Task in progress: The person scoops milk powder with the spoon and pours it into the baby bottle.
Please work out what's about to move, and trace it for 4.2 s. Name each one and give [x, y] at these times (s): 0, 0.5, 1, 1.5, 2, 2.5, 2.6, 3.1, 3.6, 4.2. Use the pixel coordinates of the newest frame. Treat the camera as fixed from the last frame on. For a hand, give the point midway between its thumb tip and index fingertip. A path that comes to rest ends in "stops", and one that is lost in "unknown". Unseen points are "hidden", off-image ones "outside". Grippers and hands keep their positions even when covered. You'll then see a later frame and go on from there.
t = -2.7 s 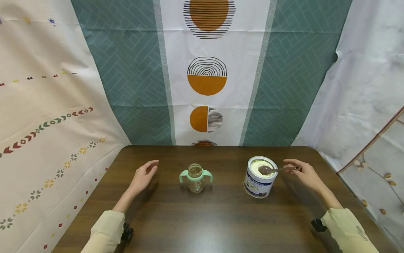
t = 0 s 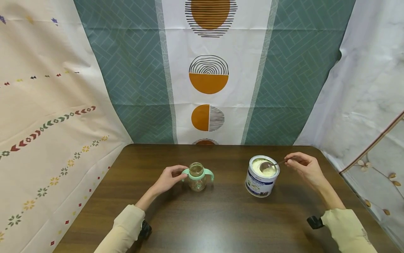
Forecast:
brown spoon: [273, 165] [273, 163] [271, 161] [265, 164] [266, 165] [262, 168] [262, 168] [264, 166] [267, 164] [269, 160]
right hand: [287, 161] [281, 158] [277, 159] [270, 160] [273, 158] [266, 164] [266, 163] [274, 157] [281, 158] [284, 156]

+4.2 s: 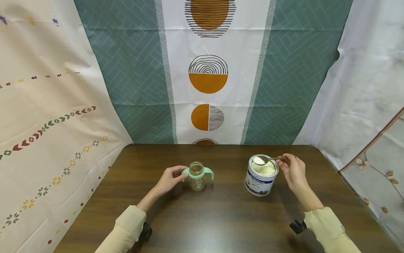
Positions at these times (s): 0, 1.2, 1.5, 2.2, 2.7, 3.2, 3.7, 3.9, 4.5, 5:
brown spoon: [268, 160] [263, 153] [260, 153] [252, 151] [244, 151] [238, 153] [232, 155] [229, 155] [222, 157] [219, 159]
right hand: [283, 155] [278, 149] [274, 148] [267, 146] [258, 146] [251, 147] [246, 148] [242, 149] [235, 152] [231, 152]

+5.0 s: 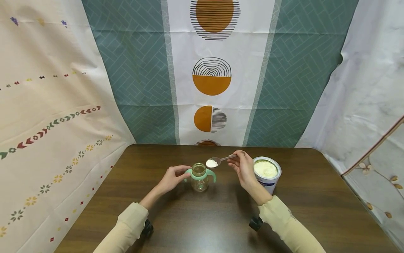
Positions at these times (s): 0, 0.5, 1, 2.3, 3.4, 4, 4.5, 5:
brown spoon: [221, 160] [215, 161] [209, 160] [201, 169] [207, 166] [208, 163] [210, 161] [213, 160]
right hand: [234, 153] [228, 154] [221, 153] [201, 176] [211, 162] [219, 153] [223, 151] [228, 151]

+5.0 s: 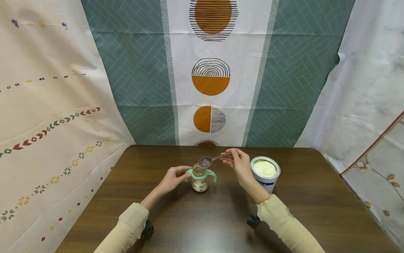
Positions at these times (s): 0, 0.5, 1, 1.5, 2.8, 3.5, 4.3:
brown spoon: [213, 160] [219, 157] [229, 154] [240, 149] [265, 146] [273, 152] [268, 158]
right hand: [227, 150] [234, 149] [243, 145] [255, 142] [282, 139] [288, 142] [271, 150]

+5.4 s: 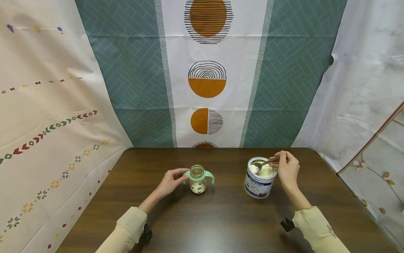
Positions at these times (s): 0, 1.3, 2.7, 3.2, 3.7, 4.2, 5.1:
brown spoon: [263, 164] [264, 156] [252, 154] [247, 155] [241, 156] [235, 157] [223, 161]
right hand: [277, 153] [279, 152] [266, 149] [262, 150] [256, 150] [249, 151] [238, 153]

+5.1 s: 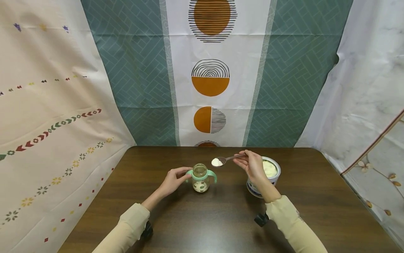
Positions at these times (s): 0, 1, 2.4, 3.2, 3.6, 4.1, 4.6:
brown spoon: [227, 159] [219, 160] [208, 162] [202, 169] [202, 169] [205, 169] [208, 166]
right hand: [241, 152] [233, 152] [219, 152] [202, 171] [203, 172] [206, 171] [212, 163]

